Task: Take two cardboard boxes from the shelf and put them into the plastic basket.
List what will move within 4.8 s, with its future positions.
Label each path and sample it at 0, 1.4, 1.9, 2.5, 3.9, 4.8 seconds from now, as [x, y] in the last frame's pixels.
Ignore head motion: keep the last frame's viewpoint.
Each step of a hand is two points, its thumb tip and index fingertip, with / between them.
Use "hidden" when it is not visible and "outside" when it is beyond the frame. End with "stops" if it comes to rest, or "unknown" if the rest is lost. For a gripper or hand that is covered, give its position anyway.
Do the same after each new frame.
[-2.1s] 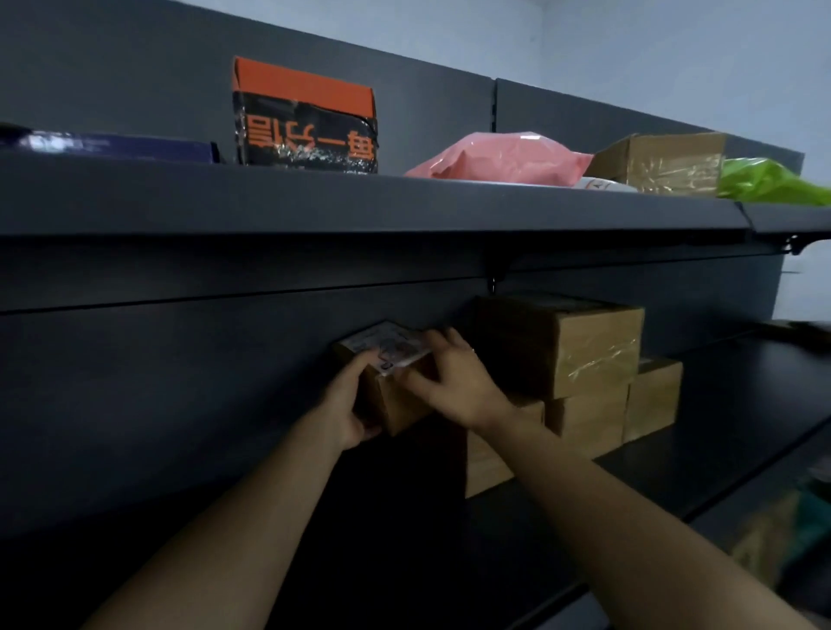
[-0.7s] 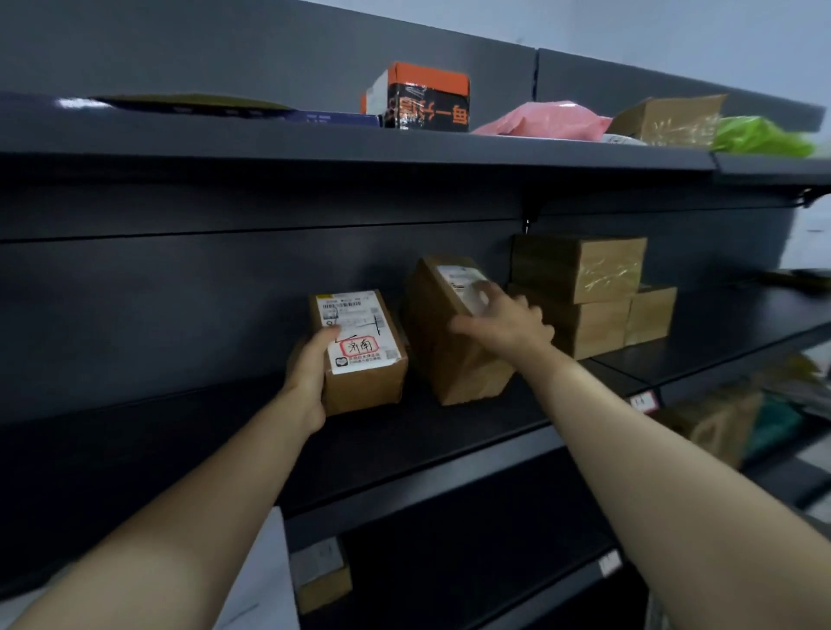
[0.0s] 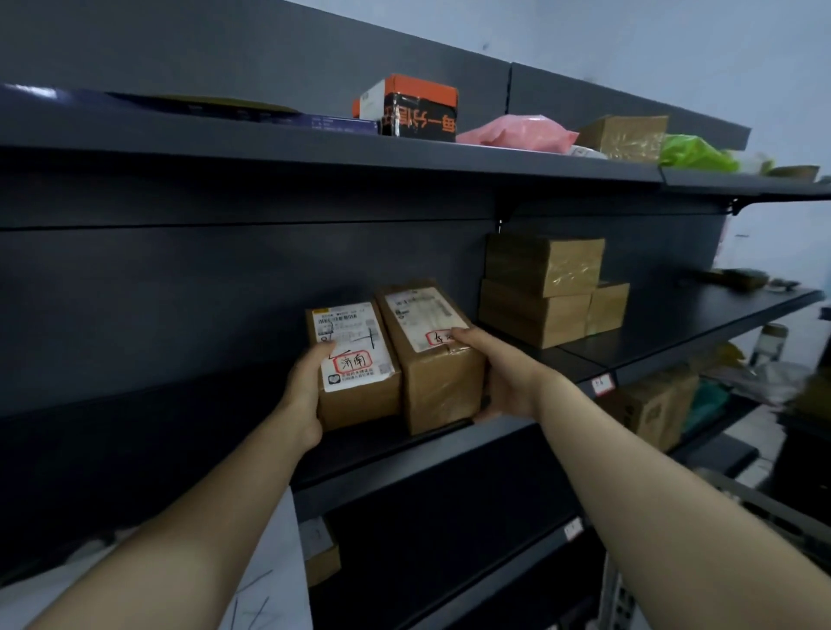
small cardboard box with white label: [352, 364] outside [753, 535] outside outside outside
cardboard box marked 2613: [431, 356] outside outside [788, 535] outside outside
left hand: [340, 344]/[358, 350] [830, 494]/[783, 465] [749, 532]/[733, 528] outside/[733, 629] outside outside
right hand: [447, 335]/[448, 336] outside outside [812, 532]/[807, 534] outside outside

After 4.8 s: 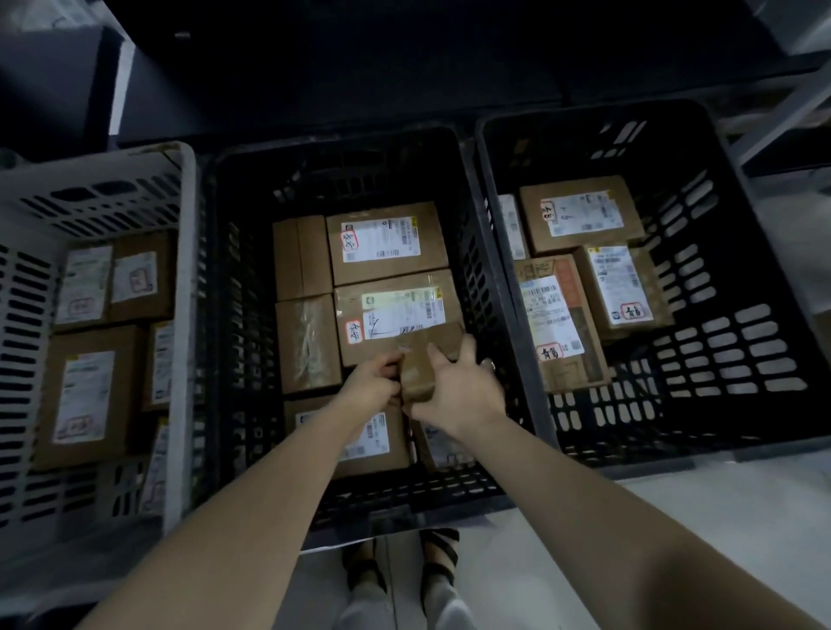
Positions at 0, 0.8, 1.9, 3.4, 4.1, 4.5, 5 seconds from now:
cardboard box marked 2613: [439, 396] [442, 418] [417, 371] [419, 335] [418, 329] [415, 313] [417, 301]
left hand: [395, 395]/[410, 357] [404, 372]/[409, 340] [345, 315]/[348, 311] [397, 421]/[399, 374] [413, 409]/[386, 385] [395, 418]/[395, 375] [381, 446]/[402, 372]
right hand: [408, 406]/[431, 340] [409, 336]/[439, 343] [404, 372]/[403, 302] [390, 320]/[441, 256] [389, 314]/[441, 249] [387, 296]/[446, 226] [388, 282]/[451, 216]

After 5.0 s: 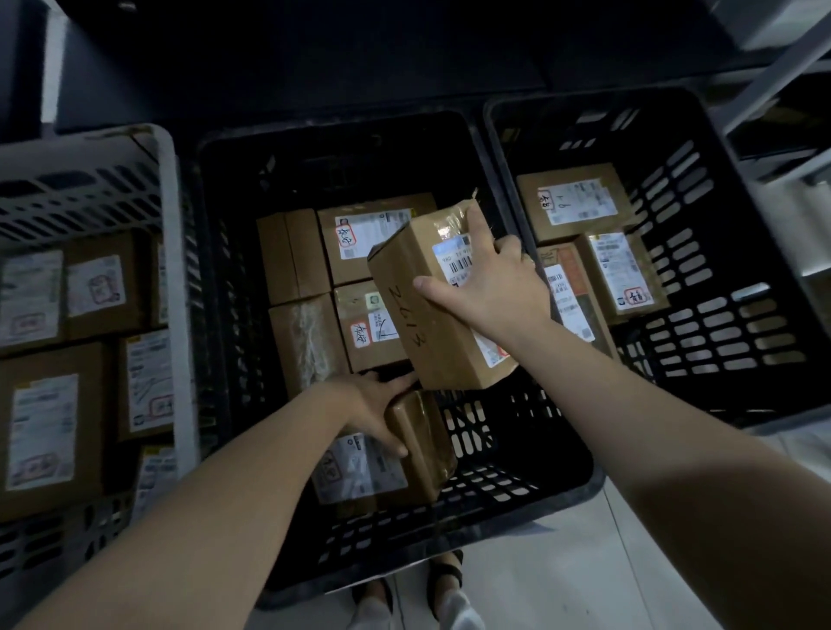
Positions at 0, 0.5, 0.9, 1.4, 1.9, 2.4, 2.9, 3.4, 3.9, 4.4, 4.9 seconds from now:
cardboard box marked 2613: [444, 296] [428, 280] [418, 277] [421, 276] [429, 231] [450, 221] [448, 237] [436, 261] [431, 234] [449, 213] [454, 232]
cardboard box with clear-taped side seam: [383, 455] [386, 454] [386, 451] [386, 441] [395, 433] [418, 397] [475, 397] [482, 408] [461, 409] [450, 424] [438, 424]
left hand: [410, 455]/[417, 373] [434, 390]/[407, 380] [430, 413]/[433, 390] [400, 450]/[426, 363] [428, 433]/[432, 347] [428, 370]/[371, 306] [454, 442]/[428, 341] [468, 448]/[432, 354] [454, 370]/[405, 324] [495, 330]/[432, 317] [457, 361]/[415, 344]
right hand: [415, 278]/[474, 204] [407, 271]/[463, 193] [402, 276]/[451, 192] [403, 271]/[456, 192] [417, 233]/[496, 123] [430, 214]/[524, 106] [434, 235]/[523, 131] [427, 271]/[502, 157] [421, 238]/[504, 131] [433, 205]/[527, 108] [436, 216]/[528, 126]

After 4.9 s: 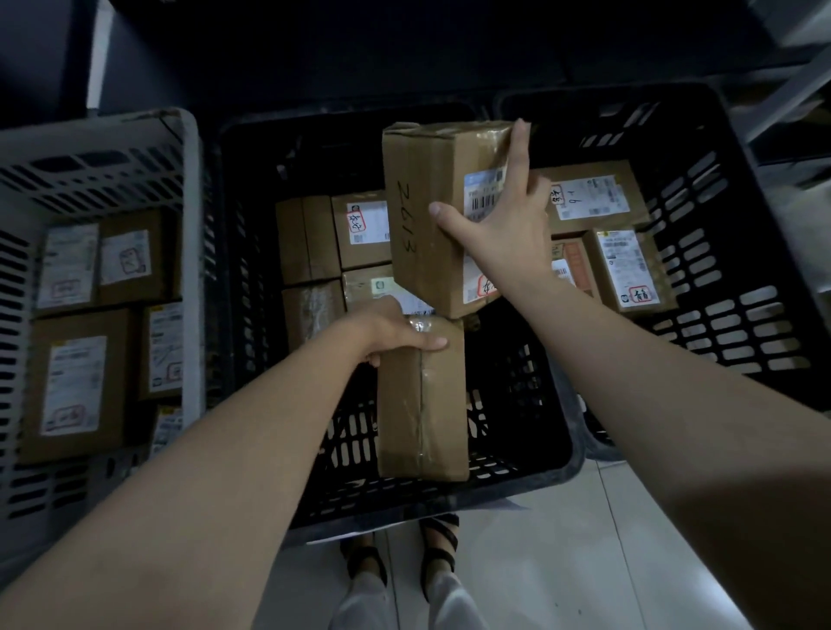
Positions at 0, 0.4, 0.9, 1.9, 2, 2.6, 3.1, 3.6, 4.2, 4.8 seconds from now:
cardboard box marked 2613: [449, 217] [451, 225] [452, 216] [465, 344] [469, 359] [465, 390] [461, 398] [464, 394] [462, 402] [462, 402]
cardboard box with clear-taped side seam: [423, 399] [435, 404] [427, 409] [343, 359] [344, 368] [338, 408] [347, 412] [346, 415] [388, 413] [395, 417]
left hand: [449, 343]/[413, 327] [444, 335]/[405, 319] [457, 329]/[418, 337] [344, 317]/[301, 275] [348, 323]/[311, 281] [387, 359]/[356, 324] [399, 348]/[364, 327] [399, 346]/[367, 335] [429, 336]/[399, 335] [429, 340]/[404, 345]
right hand: [431, 200]/[525, 116] [432, 208]/[526, 127] [432, 204]/[530, 117] [424, 319]/[473, 242] [426, 334]/[475, 262] [422, 376]/[473, 311] [440, 398]/[452, 312] [449, 402]/[449, 326] [404, 342]/[406, 359] [401, 347]/[418, 362]

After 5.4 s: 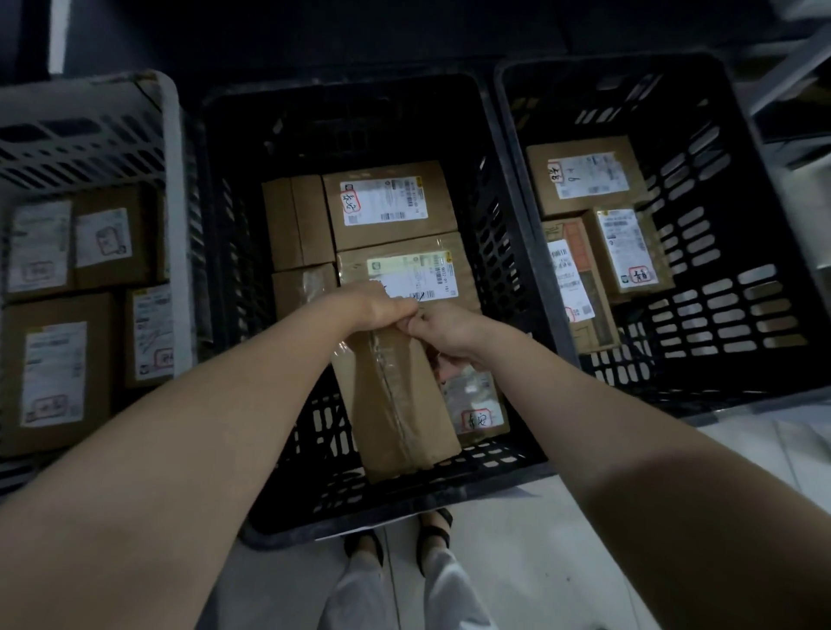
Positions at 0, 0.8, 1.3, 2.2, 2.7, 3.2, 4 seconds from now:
cardboard box with clear-taped side seam: [395, 396] [392, 393] [380, 390] [383, 403] [380, 392] [378, 394] [374, 390]
left hand: [429, 309]/[404, 310] [423, 299]/[410, 300] [407, 296]/[396, 304] [442, 312]/[414, 302] [394, 348]/[374, 286] [376, 424]/[373, 392] [335, 365]/[341, 350]
right hand: [395, 316]/[400, 330] [394, 333]/[409, 366] [391, 327]/[411, 352] [394, 331]/[401, 345] [377, 369]/[399, 361] [396, 415]/[404, 390] [361, 376]/[400, 314]

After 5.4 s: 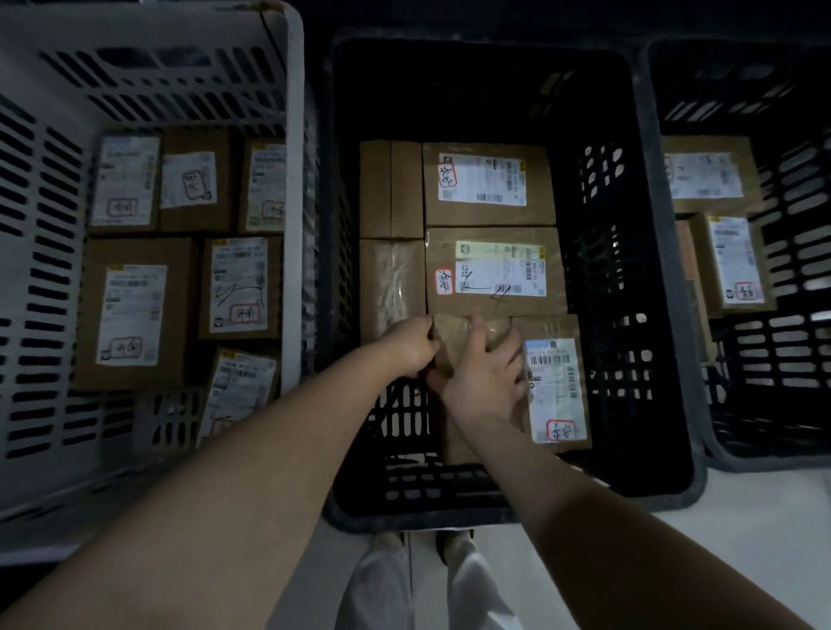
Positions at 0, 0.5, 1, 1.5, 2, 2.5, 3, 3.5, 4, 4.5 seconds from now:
left hand: [435, 339]/[443, 332] [443, 350]/[453, 314] [471, 329]/[471, 301] unknown
right hand: [429, 371]/[479, 309] [462, 388]/[470, 319] [520, 340]/[503, 301] unknown

